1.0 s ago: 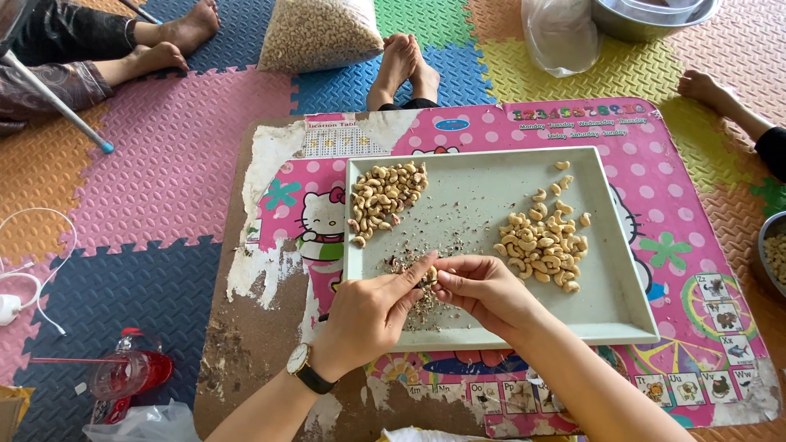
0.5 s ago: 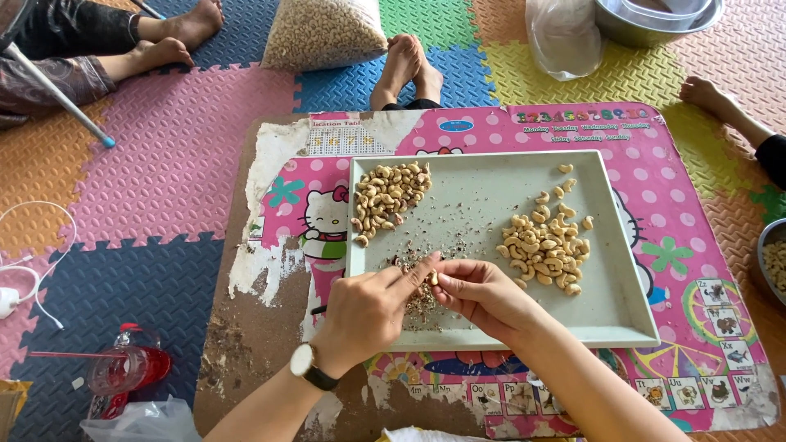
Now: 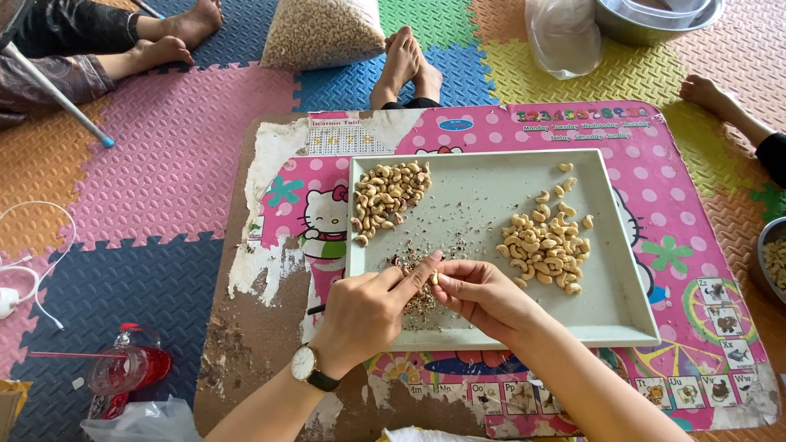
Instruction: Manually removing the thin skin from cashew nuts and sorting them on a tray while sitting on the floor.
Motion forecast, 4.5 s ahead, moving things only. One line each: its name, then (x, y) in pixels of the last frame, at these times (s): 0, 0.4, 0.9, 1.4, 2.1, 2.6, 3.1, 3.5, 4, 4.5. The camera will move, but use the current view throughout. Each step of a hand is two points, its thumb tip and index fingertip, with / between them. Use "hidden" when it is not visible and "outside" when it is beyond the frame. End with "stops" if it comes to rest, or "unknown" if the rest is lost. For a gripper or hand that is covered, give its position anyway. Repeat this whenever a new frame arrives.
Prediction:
cashew nut: (434, 277) (432, 279) (436, 269) (436, 269) (433, 279) (433, 278) (474, 289) (481, 289) hidden hidden
thin black peeling knife: (359, 297) (368, 283) (365, 285) (362, 305) (362, 305) (344, 295) (326, 284) (312, 277) stops
left hand: (400, 285)/(434, 248) (412, 292)/(440, 259) (403, 280)/(411, 225) (406, 291)/(433, 245) (406, 293)/(433, 254) (404, 269)/(409, 233) (385, 261)/(382, 248) (417, 285)/(411, 285) (526, 311)/(541, 240) (423, 289)/(415, 247)
right hand: (446, 280)/(433, 272) (445, 281)/(433, 269) (444, 281)/(436, 263) (448, 280)/(444, 259) (444, 287)/(445, 268) (437, 295)/(438, 265) (433, 295)/(432, 272) (534, 259)/(543, 227) (457, 249)/(427, 217) (485, 258)/(503, 215)

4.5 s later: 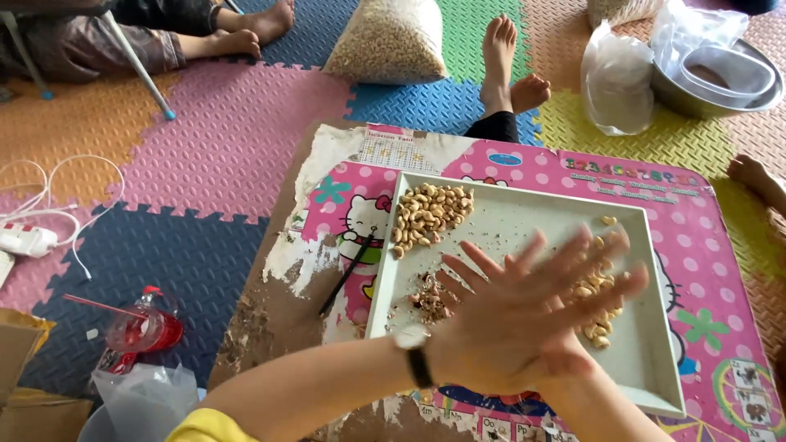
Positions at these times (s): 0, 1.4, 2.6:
plastic cup of red drink with straw: (145, 330) (145, 330) (94, 323)
left hand: (448, 312)/(446, 269) (107, 340)/(73, 367) (143, 341)/(75, 267)
right hand: (522, 289)/(545, 250) (532, 301)/(498, 246) (290, 320)/(259, 262)

